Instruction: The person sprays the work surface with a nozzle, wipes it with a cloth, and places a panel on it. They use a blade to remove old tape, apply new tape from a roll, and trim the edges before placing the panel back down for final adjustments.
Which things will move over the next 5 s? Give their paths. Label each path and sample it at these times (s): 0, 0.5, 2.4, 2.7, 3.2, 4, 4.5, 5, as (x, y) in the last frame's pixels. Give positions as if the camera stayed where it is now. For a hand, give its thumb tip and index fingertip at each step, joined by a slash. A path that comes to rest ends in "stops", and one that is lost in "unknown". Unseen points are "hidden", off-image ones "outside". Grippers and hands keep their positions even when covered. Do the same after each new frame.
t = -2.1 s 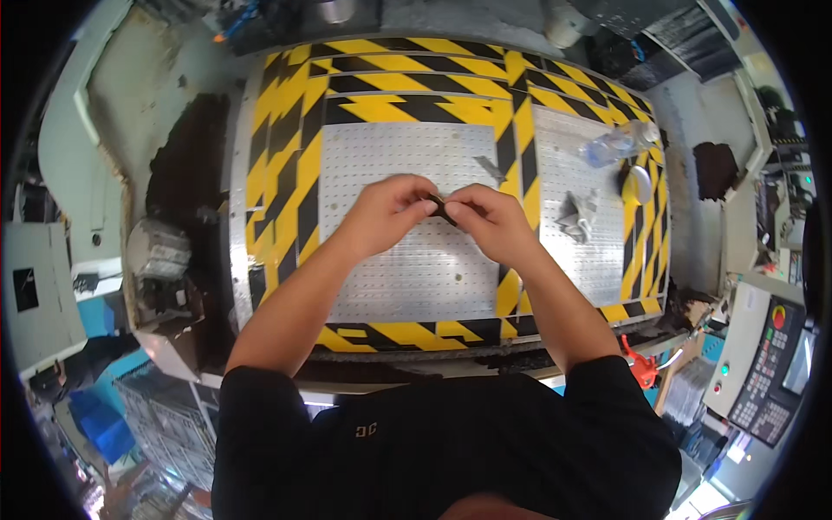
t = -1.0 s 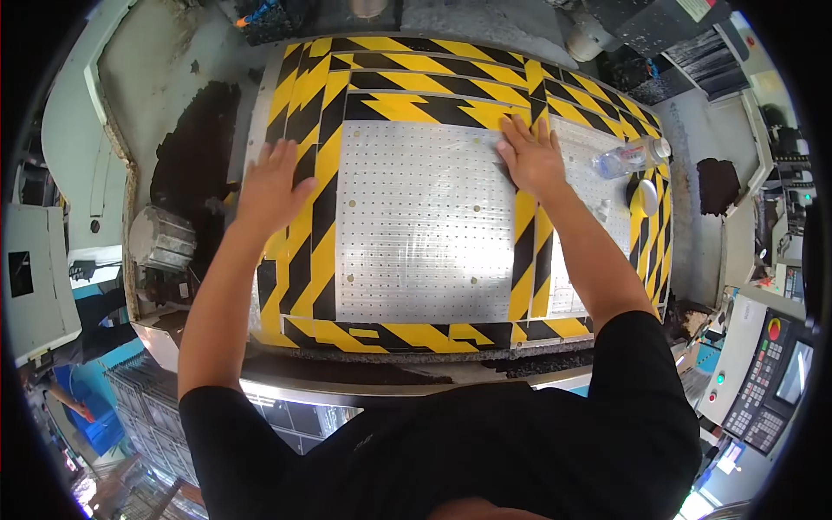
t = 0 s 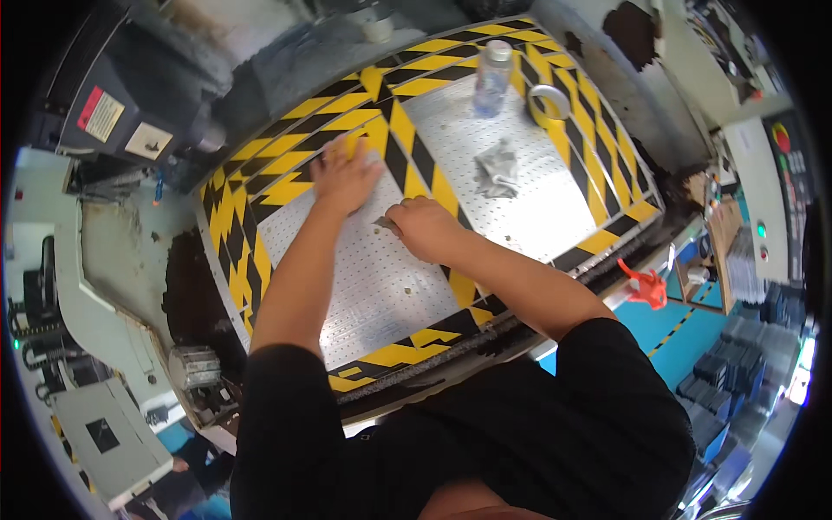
small metal blade: (385, 222) (387, 236) (387, 236) (387, 236) hidden hidden (402, 225) (421, 100)
yellow and black tape roll: (547, 105) (547, 105) (547, 105) (537, 105) (339, 213) stops
orange air nozzle gun: (647, 287) (640, 271) (668, 243) stops
left hand: (378, 165)/(357, 140) (260, 277)/(236, 265) (456, 395)/(457, 387) (454, 403)/(454, 394) (446, 402)/(445, 393) (444, 403)/(447, 397) (410, 375)/(395, 367) (419, 380)/(400, 373)
right hand: (407, 227)/(404, 220) (620, 277)/(622, 286) (418, 171)/(417, 132) (525, 115)/(523, 100) (359, 224)/(346, 220) (387, 225)/(385, 216) (408, 216)/(404, 210) (422, 99)/(427, 97)

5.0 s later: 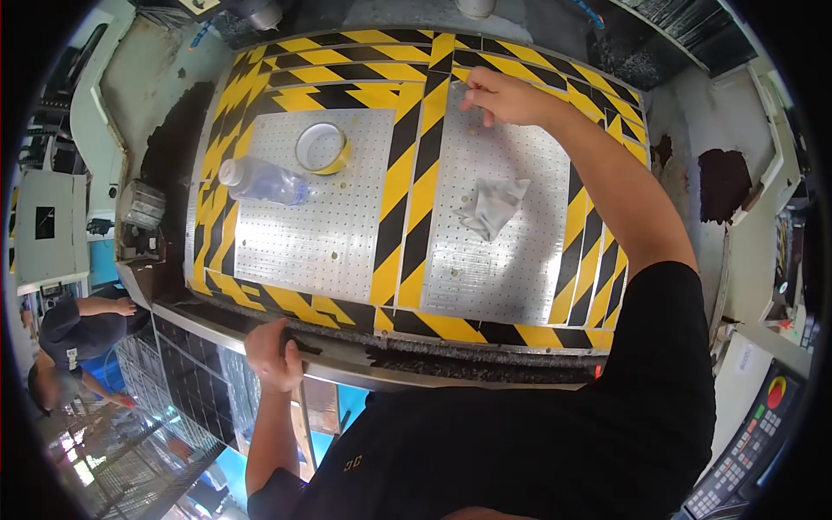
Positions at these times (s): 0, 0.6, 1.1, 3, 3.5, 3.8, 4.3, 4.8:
small metal blade: (464, 94) (522, 116) (586, 137) hidden hidden (626, 146) (600, 235) (567, 307)
left hand: (294, 339)/(285, 321) (292, 341)/(282, 320) (290, 339)/(281, 320) (288, 340)/(278, 320) (287, 339)/(278, 320) (288, 337)/(280, 318) (281, 321)/(279, 306) (288, 316)/(284, 303)
right hand: (473, 95)/(480, 95) (526, 120)/(528, 120) (588, 140)/(594, 144) (591, 151)/(578, 141) (606, 154)/(593, 142) (635, 146)/(630, 134) (581, 309)/(584, 314) (566, 307)/(570, 313)

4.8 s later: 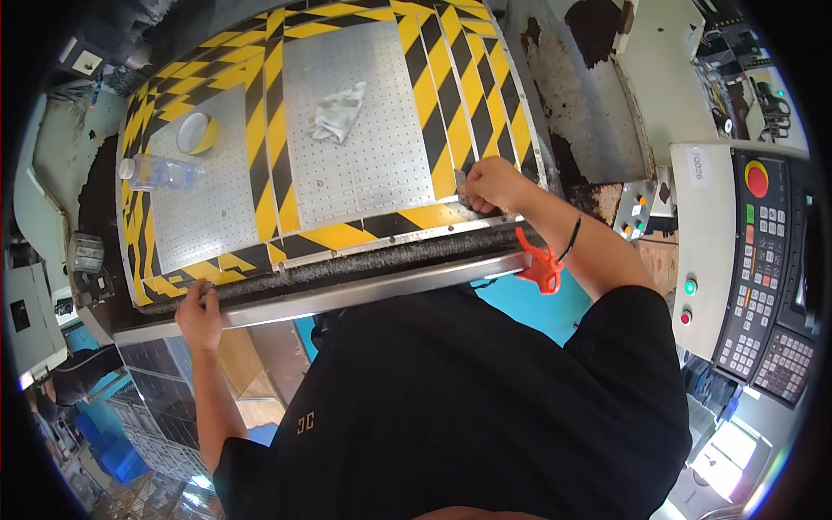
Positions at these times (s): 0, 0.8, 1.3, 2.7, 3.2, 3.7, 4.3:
small metal blade: (460, 185) (464, 161) (460, 174) (431, 204) (434, 189) (362, 184) (362, 184)
left hand: (209, 290)/(204, 279) (447, 216)/(438, 200) (430, 185)/(429, 172) (300, 268)/(294, 252) stops
right hand: (461, 188)/(470, 193) (459, 167)/(466, 175) (462, 179)/(470, 174) (451, 213)/(451, 208) (443, 196)/(450, 190) (448, 201)/(451, 196) (449, 184)/(468, 173)

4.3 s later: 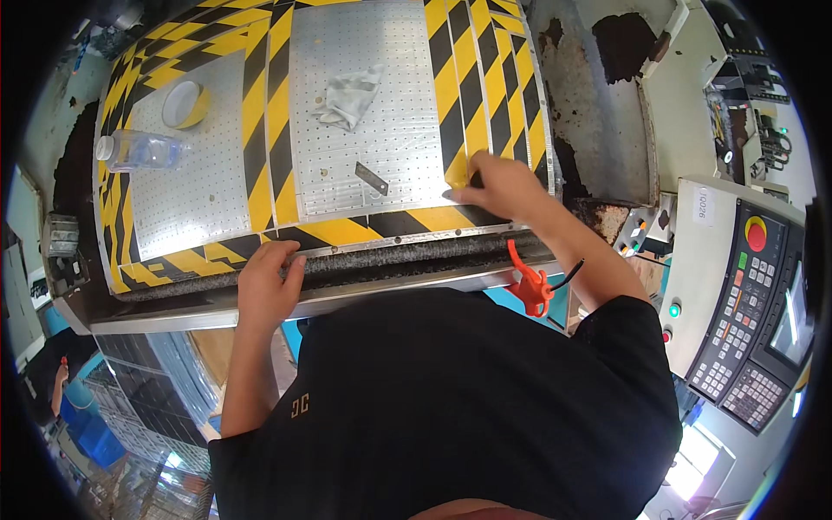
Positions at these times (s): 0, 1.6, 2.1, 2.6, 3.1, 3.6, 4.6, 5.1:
long yellow and black tape strip: (449, 104) hidden outside outside outside (384, 6) (373, 12) (371, 13)
left hand: (300, 260)/(295, 246) (303, 245)/(298, 228) (307, 129)/(323, 120) (353, 87)/(354, 73) outside (300, 13)/(296, 11) (296, 24)/(289, 28) (292, 26)/(285, 28)

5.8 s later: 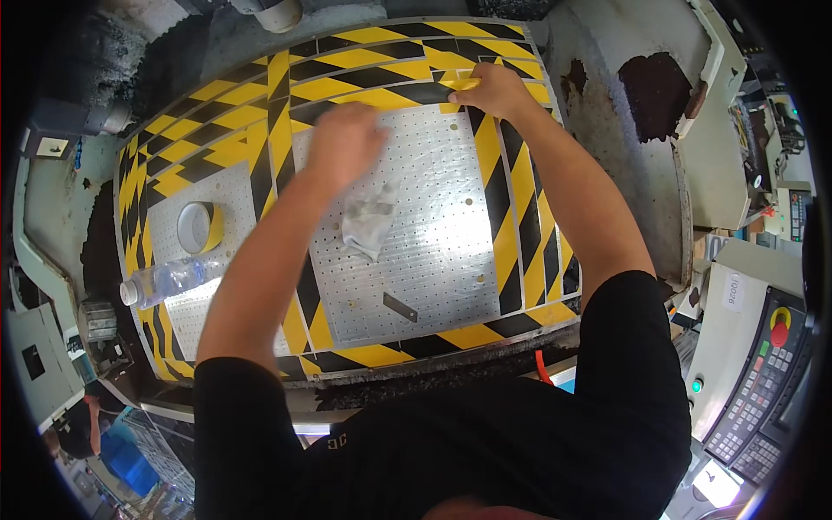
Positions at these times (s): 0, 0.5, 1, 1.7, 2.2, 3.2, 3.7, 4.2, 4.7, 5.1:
small metal blade: (400, 307) (400, 307) (395, 299) (519, 150) (446, 98) (459, 164) (459, 164) (459, 164) (443, 167) (478, 274)
short yellow and black tape offcut: hidden hidden (476, 84) (476, 84) (476, 84) (472, 84) (596, 124) hidden hidden hidden
left hand: (380, 135)/(373, 114) (459, 124)/(440, 81) (343, 126)/(309, 102) (461, 118)/(428, 76) (372, 151)/(348, 109) (349, 142)/(338, 109) (335, 140)/(331, 106) (346, 145)/(328, 105) (347, 165)/(331, 124) (310, 333)/(299, 297)
right hand: (453, 101)/(475, 78) (465, 92)/(487, 52) (407, 305)/(410, 283) (509, 170)/(519, 168) (443, 99)/(449, 91) (493, 75)/(501, 75) (608, 106)/(617, 113) (584, 148)/(590, 144) (464, 175)/(462, 160) (491, 276)/(494, 270)

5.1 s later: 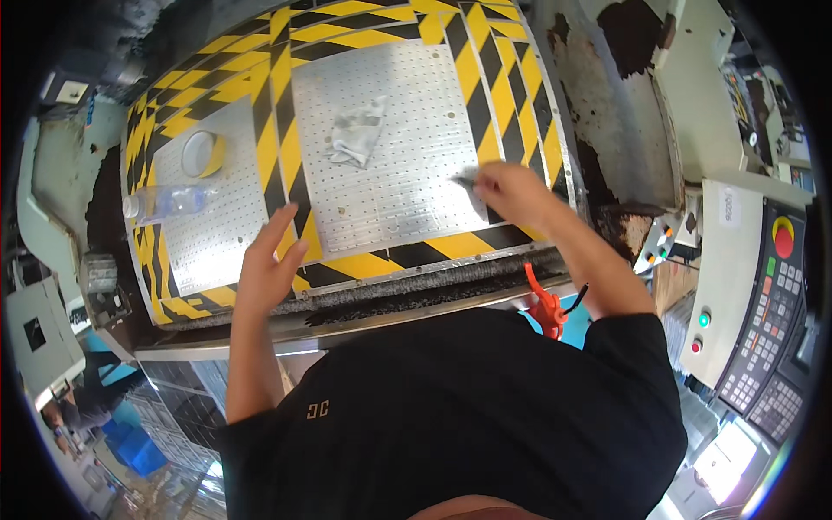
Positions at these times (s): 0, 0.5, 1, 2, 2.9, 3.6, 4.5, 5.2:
small metal blade: (464, 182) (344, 164) (272, 225) (523, 91) (484, 123) hidden (483, 126) (481, 125)
crumpled grey-white cloth: (356, 133) (350, 136) (226, 211) stops
black gridded panel: (169, 396) (187, 392) (203, 413) (338, 212) (367, 177) (361, 178) (360, 155) (360, 155)
left hand: (300, 243)/(291, 208) (188, 391)/(182, 397) (230, 445)/(238, 447) (251, 246)/(255, 219) (322, 238)/(322, 192) (321, 239)/(321, 194) (330, 256)/(325, 186) (330, 256)/(325, 186)
right hand: (479, 189)/(482, 184) (366, 163)/(364, 155) (300, 205)/(298, 199) (535, 94)/(525, 99) (488, 125)/(486, 130) unknown

